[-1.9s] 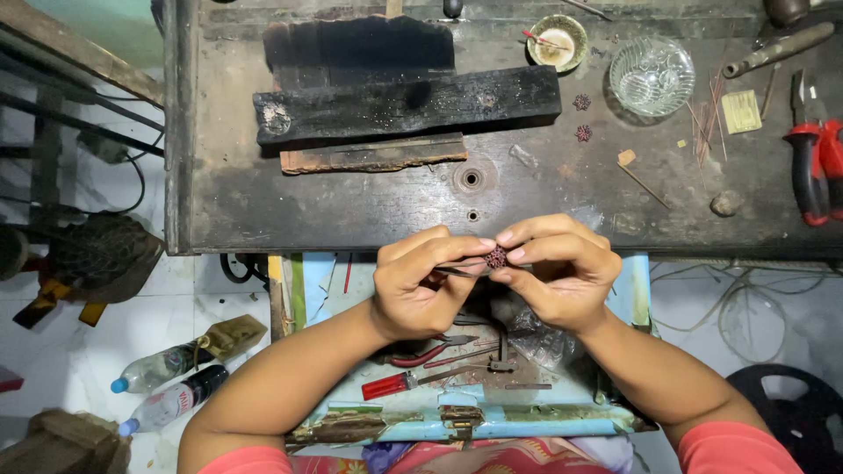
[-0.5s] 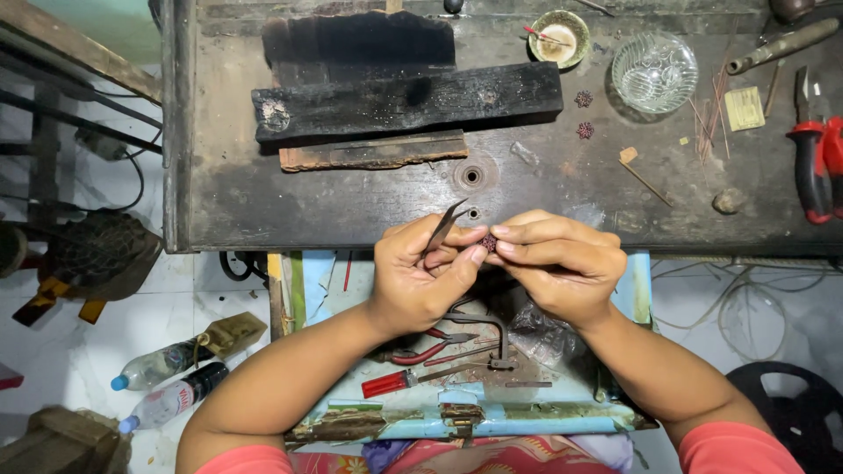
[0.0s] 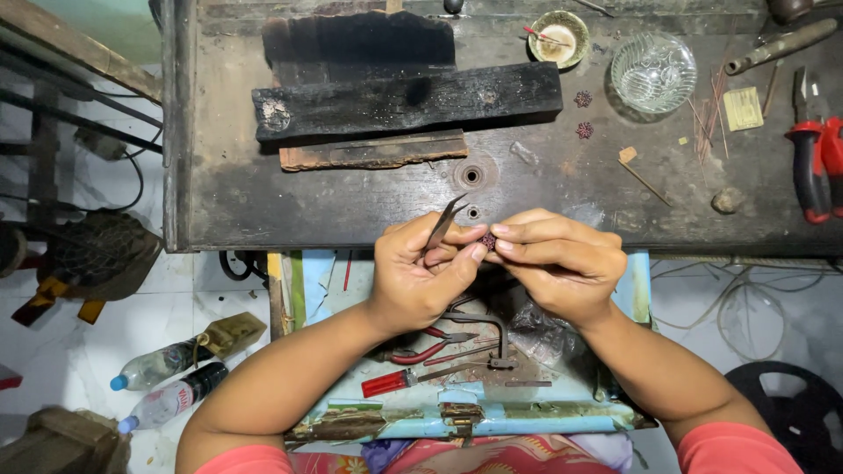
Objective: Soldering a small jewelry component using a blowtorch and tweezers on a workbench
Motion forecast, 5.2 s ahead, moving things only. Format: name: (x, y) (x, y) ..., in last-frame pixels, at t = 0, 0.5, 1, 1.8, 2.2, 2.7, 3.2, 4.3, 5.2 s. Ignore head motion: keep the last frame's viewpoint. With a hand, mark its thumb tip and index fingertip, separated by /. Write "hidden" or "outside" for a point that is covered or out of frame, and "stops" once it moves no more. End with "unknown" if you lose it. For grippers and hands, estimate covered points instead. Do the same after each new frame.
curved metal tweezers: (441, 226) (443, 219) (446, 236) (452, 241) (453, 242) (455, 243) (457, 241) (447, 200) (444, 199)
left hand: (482, 247)/(481, 235) (480, 244)/(482, 227) (486, 245)/(495, 227) (487, 247)/(497, 234) (489, 247)/(499, 238) (490, 246)/(500, 239) (490, 247)/(500, 240) (490, 236)/(498, 209) (483, 244)/(486, 223)
right hand: (489, 250)/(502, 256) (488, 245)/(502, 244) (507, 245)/(513, 235) (507, 251)/(518, 250) (505, 251)/(519, 253) (505, 250)/(519, 254) (507, 250)/(520, 254) (509, 245)/(518, 231) (493, 245)/(503, 235)

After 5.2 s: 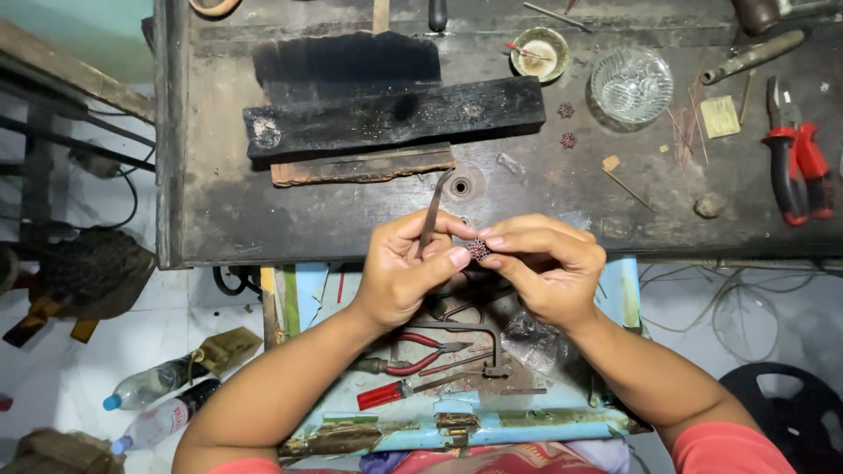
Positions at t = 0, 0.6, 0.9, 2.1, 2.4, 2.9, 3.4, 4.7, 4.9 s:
left hand: (471, 256)/(473, 235) (465, 264)/(466, 247) (464, 265)/(465, 250) (467, 262)/(458, 257) (462, 246)/(466, 245) (458, 251)/(462, 246) (459, 249)/(454, 246) (477, 259)/(458, 238) (478, 258)/(456, 239)
right hand: (480, 257)/(490, 246) (477, 262)/(485, 262) (475, 263)/(483, 265) (475, 259)/(483, 257) (478, 250)/(488, 244) (471, 253)/(482, 250) (472, 250)/(481, 247) (493, 245)/(492, 226) (496, 244)/(493, 230)

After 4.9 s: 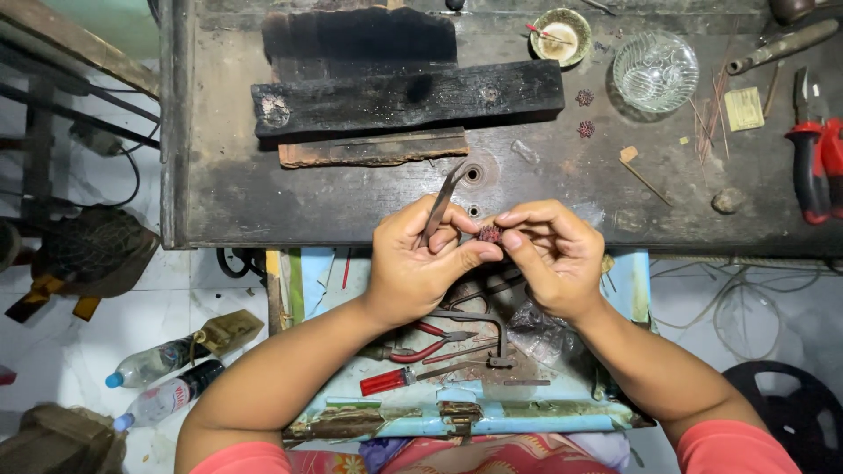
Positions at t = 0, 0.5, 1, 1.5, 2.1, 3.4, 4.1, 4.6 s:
small reddish filigree ornament: (490, 234) (500, 229) (533, 191) (519, 186) (519, 186) (579, 233) (605, 235) (628, 220)
curved metal tweezers: (439, 207) (449, 198) (457, 188) stops
rusty metal shears: (481, 290) (481, 290) (481, 290) (481, 290) (481, 290) (511, 277) (516, 276) (517, 345)
left hand: (493, 246)/(471, 226) (495, 242)/(473, 207) (452, 200)/(440, 182) (449, 172)/(445, 164) (446, 168)/(443, 159) (464, 281)/(468, 281) (469, 277)/(472, 275) (464, 338)/(472, 324)
right hand: (511, 233)/(508, 218) (517, 232)/(517, 217) (528, 198)/(535, 181) (519, 197)/(518, 151) (517, 203)/(520, 150) (574, 247)/(594, 219) (621, 249)/(632, 217) (650, 222)/(646, 203)

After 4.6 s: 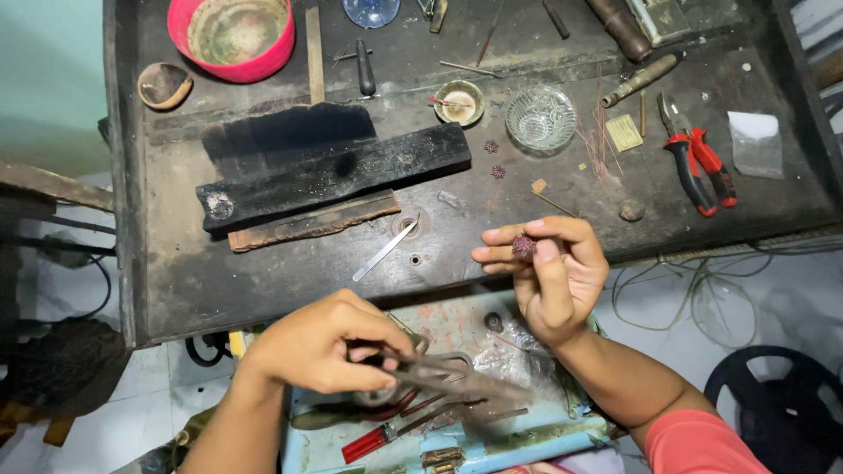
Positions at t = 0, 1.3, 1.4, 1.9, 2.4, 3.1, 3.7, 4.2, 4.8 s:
small reddish filigree ornament: (524, 248) (525, 229) (524, 229) (524, 231) (522, 229) (518, 231) (518, 229) (521, 233) (511, 238)
rusty metal shears: (448, 378) (452, 272) (452, 273) (452, 272) (452, 274) (453, 270) (451, 269) (438, 262) (441, 269)
left hand: (399, 381)/(409, 366) (414, 316)/(412, 299) (412, 317)/(410, 298) (404, 317)/(415, 298) (407, 317)/(426, 299) (408, 317)/(424, 292) (403, 311)/(423, 288) (409, 306)/(423, 294) (409, 311)/(416, 293)
right hand: (541, 246)/(535, 231) (533, 239)/(529, 214) (533, 240)/(528, 213) (527, 243)/(529, 216) (522, 242)/(525, 216) (518, 243)/(521, 218) (513, 241)/(520, 215) (525, 240)/(529, 214) (528, 246)/(532, 217)

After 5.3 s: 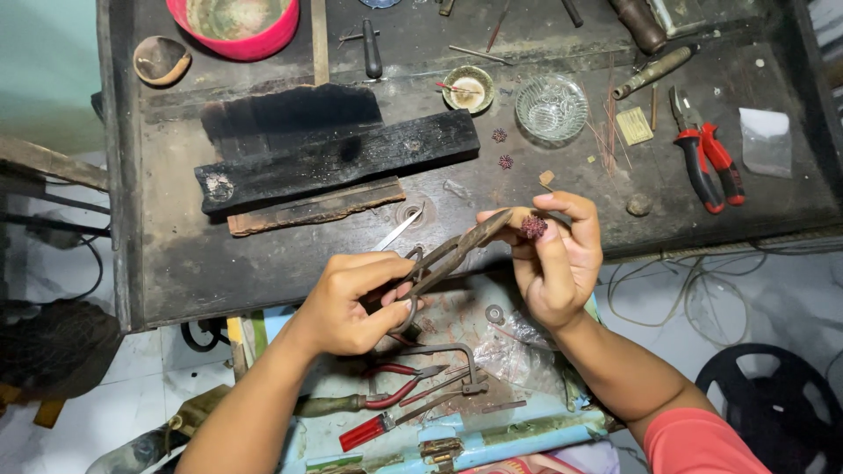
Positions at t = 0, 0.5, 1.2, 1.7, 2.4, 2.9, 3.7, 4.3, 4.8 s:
right hand: (548, 231)/(546, 204) (552, 231)/(536, 190) (553, 226)/(513, 191) (540, 234)/(539, 201) (533, 234)/(533, 203) (529, 233)/(532, 202) (537, 232)/(535, 209) (534, 239)/(520, 217) (520, 240)/(523, 212)

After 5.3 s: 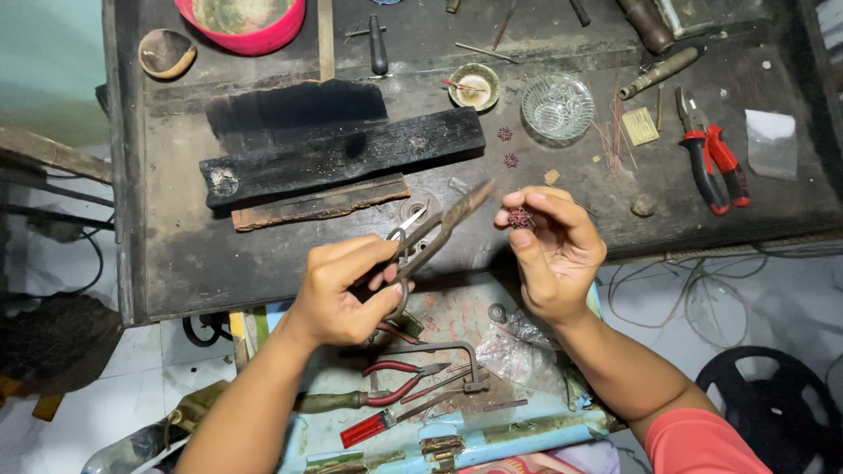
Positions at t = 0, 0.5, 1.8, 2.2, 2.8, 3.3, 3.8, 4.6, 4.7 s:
small reddish filigree ornament: (519, 219) (513, 245) (473, 228) (468, 238) stops
rusty metal shears: (436, 236) (438, 285) (470, 323) stops
left hand: (404, 281)/(405, 267) (420, 299)/(414, 284) (430, 320)/(436, 305) (444, 304)/(443, 293) stops
right hand: (516, 230)/(530, 202) (518, 260)/(526, 242) (472, 235)/(468, 207) (462, 249)/(456, 222) stops

